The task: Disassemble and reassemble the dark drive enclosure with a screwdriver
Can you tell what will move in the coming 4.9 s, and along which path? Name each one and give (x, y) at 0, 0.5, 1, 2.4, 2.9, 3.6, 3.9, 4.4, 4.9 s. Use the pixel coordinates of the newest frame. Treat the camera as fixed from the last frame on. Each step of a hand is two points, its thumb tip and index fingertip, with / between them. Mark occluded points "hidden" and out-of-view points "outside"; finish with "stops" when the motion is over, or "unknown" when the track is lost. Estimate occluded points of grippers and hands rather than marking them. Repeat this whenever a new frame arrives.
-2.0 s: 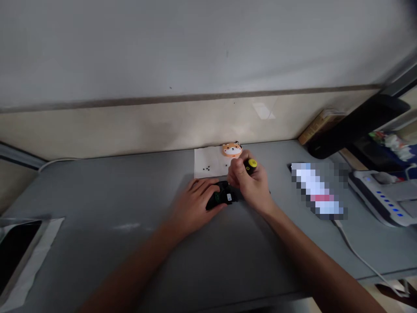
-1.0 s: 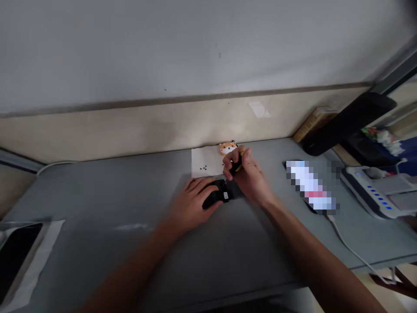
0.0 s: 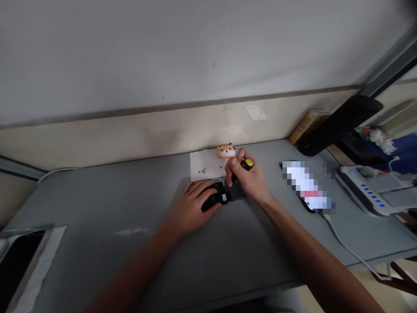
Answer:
right hand: (234, 157)/(238, 166) (238, 156)/(236, 165) (240, 153)/(238, 165) (231, 161)/(237, 165) (235, 159)/(237, 167) (245, 150)/(229, 160) (235, 157)/(238, 165) (239, 156)/(236, 164) (242, 153)/(233, 160)

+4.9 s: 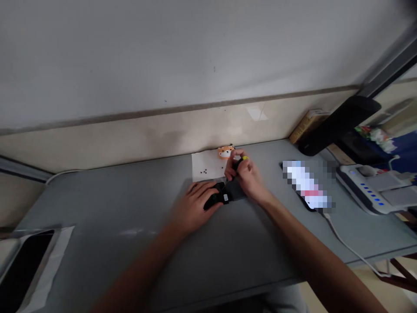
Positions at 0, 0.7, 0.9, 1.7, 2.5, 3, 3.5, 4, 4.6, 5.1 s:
black and yellow screwdriver: (235, 169) (233, 171) (238, 172) (238, 174) (239, 156) (229, 165) (226, 168) (221, 171) (221, 172) (219, 174)
tiny black screw: (223, 168) (223, 168) (223, 168) (223, 168) (218, 169) (205, 182) (201, 187) hidden hidden hidden
left hand: (220, 200)/(220, 194) (219, 200)/(220, 193) (220, 200)/(220, 194) (219, 200)/(220, 194) (205, 188)/(210, 183) (204, 183)/(206, 183) (195, 184)/(202, 182) (193, 188)/(203, 189) stops
right hand: (242, 154)/(234, 161) (238, 156)/(237, 165) (243, 153)/(235, 162) (231, 159)/(238, 166) (249, 144)/(245, 149) (239, 151)/(234, 157) (234, 156)/(230, 159) (226, 162)/(225, 164) (225, 163)/(224, 164) (220, 167)/(221, 167)

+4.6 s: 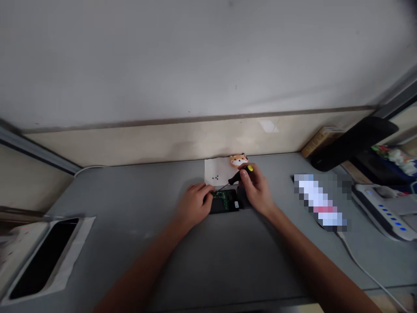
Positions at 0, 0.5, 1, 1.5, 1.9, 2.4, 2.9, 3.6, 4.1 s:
black and yellow screwdriver: (235, 179) (233, 181) (226, 178) (234, 181) (229, 180) (229, 178) stops
right hand: (240, 170)/(237, 172) (235, 174)/(235, 174) (222, 164)/(222, 165) (231, 165)/(237, 171) (234, 165)/(236, 171) (234, 164)/(233, 170) (238, 160)/(232, 164) (247, 158)/(232, 163) (228, 166)/(229, 162)

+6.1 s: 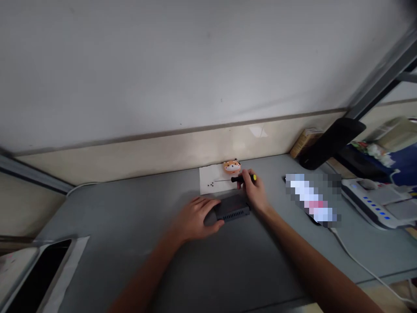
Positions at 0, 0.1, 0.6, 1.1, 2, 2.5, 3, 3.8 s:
black and yellow screwdriver: (237, 179) (235, 180) (243, 177) (244, 186) (236, 181) (243, 179) (256, 184) (256, 185)
dark drive enclosure body with circuit board: (229, 212) (228, 212) (226, 201) (227, 200) (225, 202) (218, 203) stops
dark gray enclosure cover: (229, 205) (228, 205) (226, 194) (227, 193) (225, 195) (218, 197) hidden hidden
left hand: (219, 220)/(221, 205) (218, 218)/(221, 205) (214, 200)/(220, 198) (212, 208)/(216, 196) (212, 207)/(218, 207) (205, 205)/(211, 206) (220, 206)/(226, 204) (221, 208)/(231, 206)
right hand: (241, 168)/(239, 179) (240, 169)/(238, 179) (252, 164)/(245, 176) (250, 169)/(247, 182) (240, 169)/(239, 180) (251, 166)/(247, 177) (263, 170)/(263, 178) (263, 171)/(264, 178)

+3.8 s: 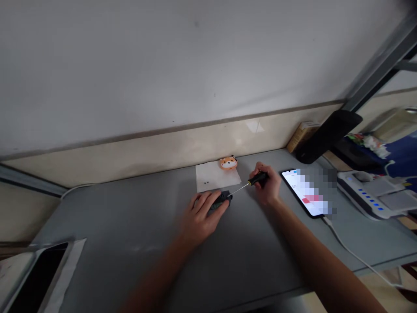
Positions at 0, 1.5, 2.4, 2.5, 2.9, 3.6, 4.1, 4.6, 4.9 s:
black and yellow screwdriver: (251, 181) (242, 175) (235, 177) (237, 176) (243, 173) (252, 169) (252, 169) (245, 179) (240, 183)
dark drive enclosure body with circuit board: (217, 201) (217, 200) (217, 202) (217, 201) (217, 202) (224, 205) (225, 205) (225, 199) (224, 200)
tiny black screw: (208, 183) (208, 183) (209, 180) (211, 179) (217, 176) (224, 171) (225, 171) hidden hidden
left hand: (217, 205)/(227, 203) (218, 207)/(228, 198) (220, 205)/(228, 200) (220, 204)/(228, 200) (217, 205)/(225, 200) (213, 200)/(212, 199) (219, 219)/(217, 204) (207, 196)/(212, 200) (199, 197)/(207, 193)
right hand: (259, 167)/(260, 174) (248, 163)/(247, 173) (239, 167)/(238, 175) (242, 165)/(241, 174) (252, 164)/(248, 171) (262, 159)/(257, 167) (262, 160)/(259, 167) (255, 167)/(254, 176) (248, 171)/(247, 179)

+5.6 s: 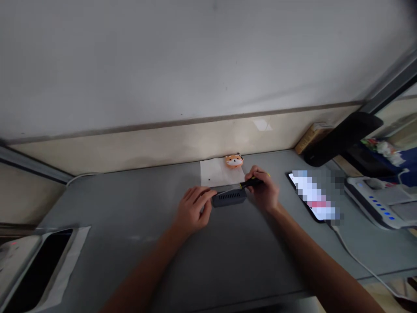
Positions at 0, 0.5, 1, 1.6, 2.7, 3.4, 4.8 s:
black and yellow screwdriver: (244, 184) (236, 177) (234, 178) (259, 175) (258, 177) stops
dark drive enclosure body with circuit board: (229, 198) (229, 198) (229, 198) (220, 196) stops
tiny black screw: (209, 179) (209, 179) (210, 180) (232, 184) hidden hidden hidden
left hand: (206, 198)/(218, 192) (204, 198)/(220, 194) (204, 200)/(219, 194) (198, 192)/(210, 193) (222, 201)/(234, 188) stops
right hand: (253, 172)/(250, 181) (241, 169)/(241, 176) (238, 170)/(236, 177) (270, 161)/(267, 171) (268, 162)/(266, 172) stops

